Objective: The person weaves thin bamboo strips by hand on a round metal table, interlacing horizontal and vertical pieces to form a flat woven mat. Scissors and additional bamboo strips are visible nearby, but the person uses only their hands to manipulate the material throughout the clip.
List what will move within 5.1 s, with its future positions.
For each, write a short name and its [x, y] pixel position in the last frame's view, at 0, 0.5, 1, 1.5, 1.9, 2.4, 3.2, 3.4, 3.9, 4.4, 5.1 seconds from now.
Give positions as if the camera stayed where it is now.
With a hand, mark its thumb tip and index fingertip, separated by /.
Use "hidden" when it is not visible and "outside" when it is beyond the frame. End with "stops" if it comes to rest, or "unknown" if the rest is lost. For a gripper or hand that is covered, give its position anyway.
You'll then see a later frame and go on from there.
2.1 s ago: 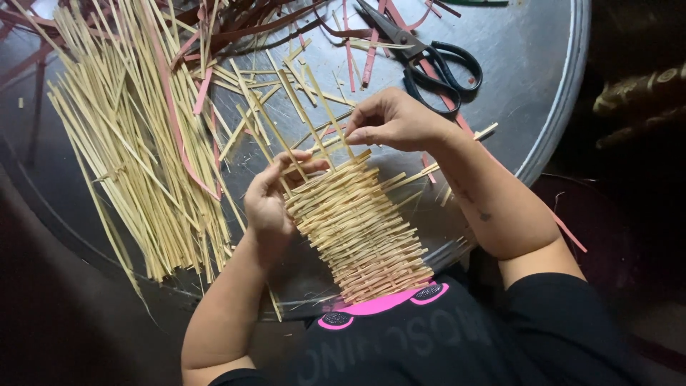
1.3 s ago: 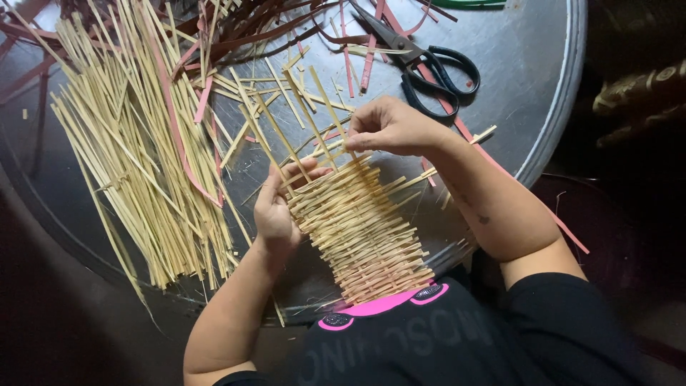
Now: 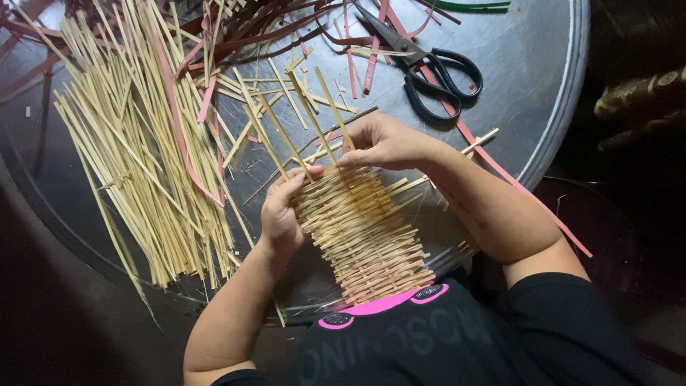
woven bamboo mat: [359, 231] [359, 232] [361, 233] [363, 221] [361, 216] [362, 215] [364, 219] [365, 219] [365, 222] [369, 227] [368, 229]
thin bamboo strip: [326, 172] [327, 174] [329, 175] [330, 151] hidden hidden hidden hidden hidden hidden hidden
thin bamboo strip: hidden hidden hidden hidden hidden [234, 126] [312, 156] [312, 156] [314, 157] [322, 155] [322, 154]
short flat bamboo strip: hidden hidden hidden hidden hidden hidden [301, 147] [281, 133] [285, 133] [290, 137] [286, 143]
left hand: [301, 174]/[317, 167] [306, 183]/[319, 170] [308, 184]/[322, 171] [259, 149]/[239, 129] [252, 148]/[249, 136] [236, 147]/[230, 123] [285, 157]/[291, 149] [260, 149]/[265, 139] [298, 160]/[288, 158] [300, 169]/[292, 170] [301, 166]/[298, 169]
right hand: [337, 164]/[347, 166] [339, 168]/[349, 167] [341, 170]/[353, 169] [349, 145]/[356, 145] [353, 126]/[352, 112] [348, 116]/[349, 108] [335, 145]/[322, 131] [333, 161]/[325, 148] [334, 165]/[335, 166] [341, 144]/[336, 139] [328, 143]/[323, 138]

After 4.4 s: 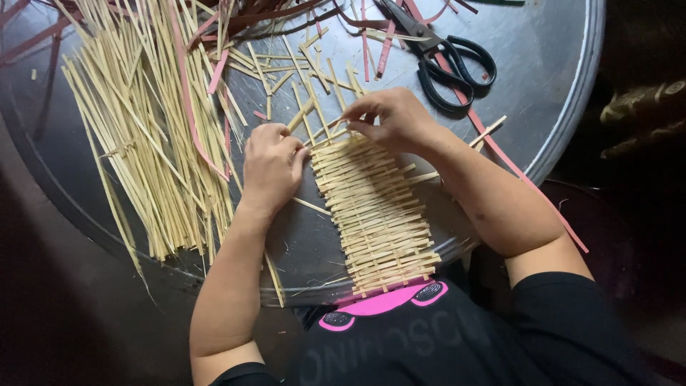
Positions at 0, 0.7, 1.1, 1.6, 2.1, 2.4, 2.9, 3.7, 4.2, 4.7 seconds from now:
thin bamboo strip: [330, 136] [332, 133] [324, 141] [378, 102] [376, 92] [371, 95] [337, 111] [320, 124] [316, 132] [316, 135]
short flat bamboo strip: [298, 117] [297, 118] [295, 121] [296, 121] [295, 120] [291, 119] [280, 112] [264, 119] hidden hidden
left hand: [306, 150]/[298, 151] [310, 143]/[306, 147] [319, 151]/[319, 151] [328, 154]/[302, 158] [330, 158]/[299, 163] [330, 156]/[300, 154] [309, 139]/[304, 129] [299, 143]/[286, 127] [300, 151]/[292, 124] [301, 153]/[296, 127]
right hand: [351, 125]/[346, 120] [339, 122]/[334, 115] [330, 136]/[333, 141] [372, 83]/[376, 38] [395, 48]/[398, 48] [395, 49]/[397, 52] [366, 75]/[369, 82] [358, 115]/[351, 106] [358, 126]/[351, 117] [359, 129]/[352, 128]

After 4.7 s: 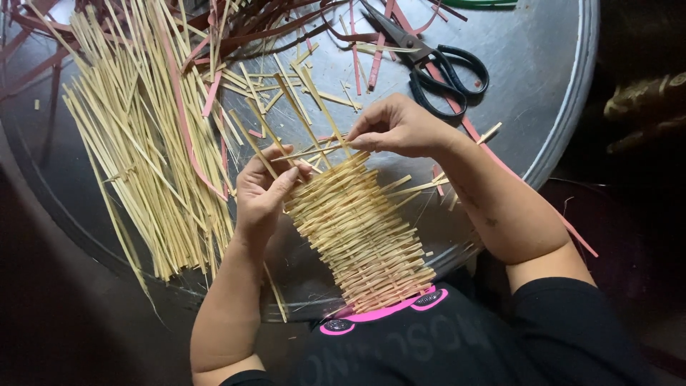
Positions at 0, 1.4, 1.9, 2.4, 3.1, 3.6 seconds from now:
thin bamboo strip: [310, 153] [304, 126] [322, 135] [324, 151] [326, 151] [325, 156]
left hand: [296, 172]/[290, 146] [309, 173]/[300, 149] [296, 175]/[284, 132] [304, 177]/[296, 148] [298, 162]/[303, 157] [300, 164]/[303, 168]
right hand: [352, 146]/[345, 145] [344, 126]/[344, 128] [360, 127]/[364, 130] [356, 137]/[362, 140] [346, 139]/[354, 146] [337, 146]/[346, 153]

